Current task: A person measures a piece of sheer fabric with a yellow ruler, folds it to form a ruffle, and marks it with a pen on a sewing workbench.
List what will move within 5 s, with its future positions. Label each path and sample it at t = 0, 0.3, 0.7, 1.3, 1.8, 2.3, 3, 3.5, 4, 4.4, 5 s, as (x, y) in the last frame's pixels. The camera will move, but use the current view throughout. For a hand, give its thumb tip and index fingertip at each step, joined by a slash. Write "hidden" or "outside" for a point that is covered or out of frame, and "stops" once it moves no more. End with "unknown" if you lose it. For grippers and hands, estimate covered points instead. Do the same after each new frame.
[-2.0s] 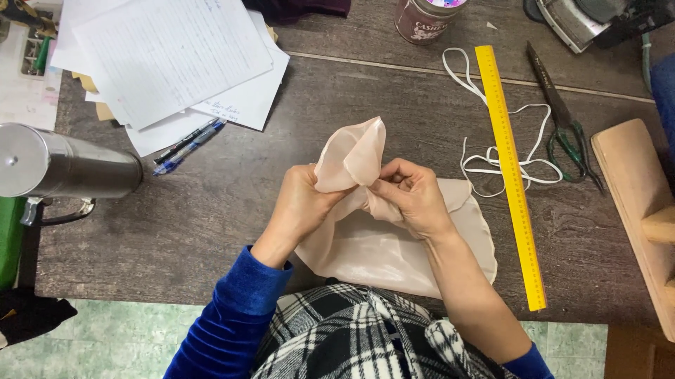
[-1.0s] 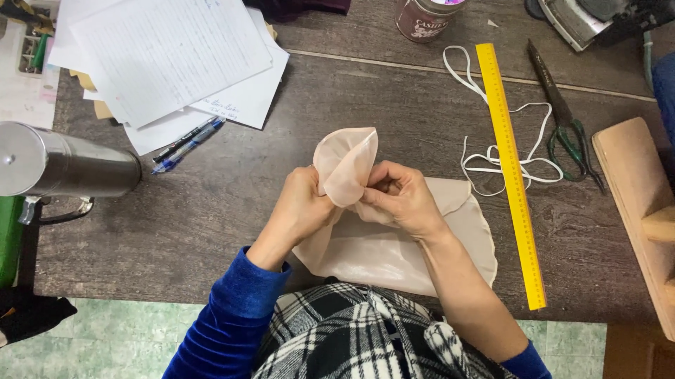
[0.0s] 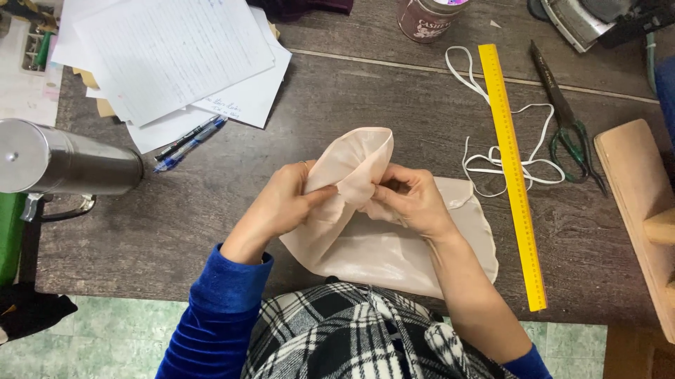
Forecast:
left hand: (337, 194)/(331, 192) (356, 201)/(337, 199) (346, 197)/(327, 198) (357, 195)/(336, 205) (349, 198)/(334, 201) (341, 185)/(337, 187) (346, 183)/(336, 188) (351, 194)/(331, 194) (351, 188)/(343, 191) (348, 194)/(342, 200) (347, 197)/(342, 194)
right hand: (366, 191)/(369, 188) (364, 190)/(366, 185) (362, 188)/(366, 182) (354, 198)/(363, 187) (358, 197)/(362, 191) (364, 189)/(367, 185) (364, 185)/(366, 181) (366, 184)/(370, 179) (350, 197)/(356, 187) (354, 197)/(362, 181) (356, 195)/(366, 196)

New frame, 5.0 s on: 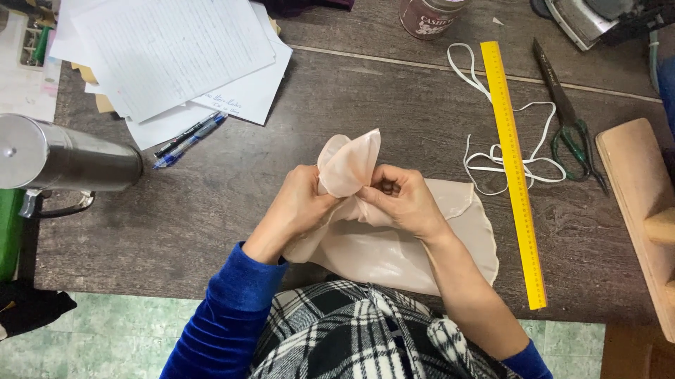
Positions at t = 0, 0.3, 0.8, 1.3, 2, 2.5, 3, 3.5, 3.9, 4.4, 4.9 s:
left hand: (347, 193)/(342, 190) (330, 196)/(325, 190) (341, 206)/(329, 199) (322, 173)/(329, 180) (358, 195)/(342, 191) (342, 187)/(336, 185) (347, 192)/(346, 190) (350, 189)/(348, 186) (333, 198)/(320, 195) (361, 194)/(351, 188) (357, 194)/(351, 185)

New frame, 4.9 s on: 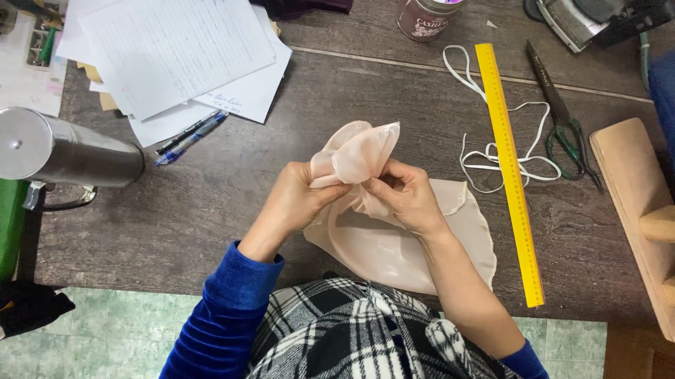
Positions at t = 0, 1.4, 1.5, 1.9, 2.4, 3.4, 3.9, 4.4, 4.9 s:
sheer peach ruffled fabric: (377, 216) (375, 228) (375, 228) (376, 218) (377, 219) (377, 230) (377, 229) (377, 229) (375, 235)
left hand: (356, 190)/(350, 181) (350, 187)/(350, 188) (347, 191)/(346, 186) (317, 200)/(314, 193) (352, 191)/(348, 183) (341, 189)/(334, 194) (342, 189)/(342, 191) (338, 194)/(339, 190) (348, 193)/(342, 185)
right hand: (363, 181)/(367, 182) (347, 194)/(349, 188) (349, 191)/(360, 198) (363, 187)/(374, 191) (359, 182)/(370, 185) (345, 195)/(357, 192) (349, 192)/(360, 195) (344, 191)/(352, 195) (352, 194)/(358, 200)

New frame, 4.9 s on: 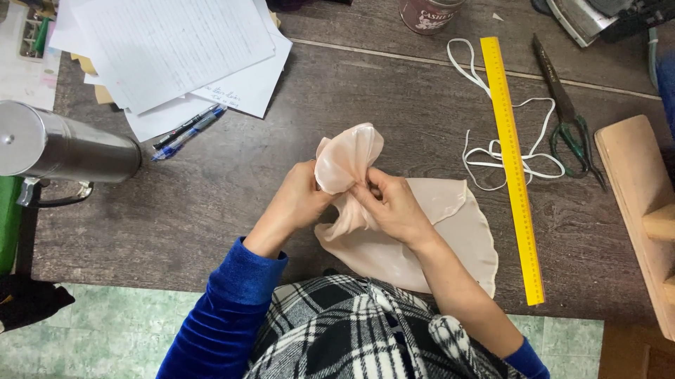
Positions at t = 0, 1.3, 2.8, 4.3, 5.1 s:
left hand: (348, 187)/(343, 179) (334, 184)/(323, 188) (364, 185)/(357, 190) (359, 190)/(360, 185) (367, 190)/(359, 182)

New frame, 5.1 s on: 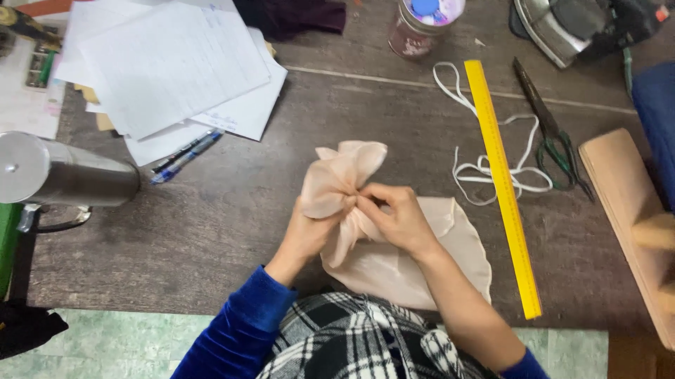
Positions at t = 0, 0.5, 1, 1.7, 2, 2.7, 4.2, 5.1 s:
sheer peach ruffled fabric: (374, 242) (368, 246) (364, 230) (361, 225) (347, 224) (329, 218) (343, 244) (329, 237)
left hand: (360, 205)/(352, 197) (335, 192)/(321, 187) (288, 159)/(266, 156) (355, 126)/(365, 85) (497, 262)/(478, 244) (414, 254)/(436, 240) (120, 255)/(116, 228) (112, 257)/(116, 244)
right hand: (356, 198)/(354, 204) (344, 200)/(343, 200) (315, 218)/(326, 219) (326, 216)/(319, 229) (315, 218)/(307, 219) (343, 211)/(339, 212) (292, 201)/(302, 201) (305, 190)/(316, 198)

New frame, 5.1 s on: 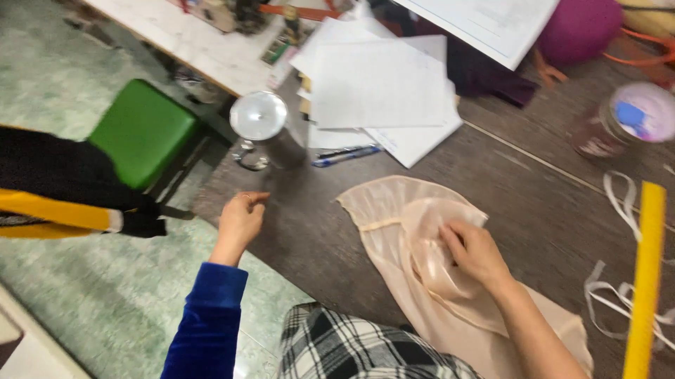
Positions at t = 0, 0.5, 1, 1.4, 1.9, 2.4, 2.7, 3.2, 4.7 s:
sheer peach ruffled fabric: (443, 282) (457, 291) (457, 278) (464, 269) (461, 262) (454, 270) (433, 284) (445, 263) (444, 263)
left hand: (261, 206)/(268, 197) (377, 196)/(366, 214) (369, 236)/(371, 211) (372, 228)/(349, 201) (380, 227)/(378, 223) (382, 213)/(381, 212) (375, 206)/(369, 214) (375, 195)/(367, 193) (350, 174)/(351, 164)
right hand: (441, 230)/(445, 241) (482, 238)/(481, 239) (519, 259)/(522, 252) (593, 277)/(578, 266) (548, 253)/(547, 257) (553, 286)/(551, 295) (524, 336)/(528, 350) (556, 285)/(557, 290) (536, 267)/(532, 268)

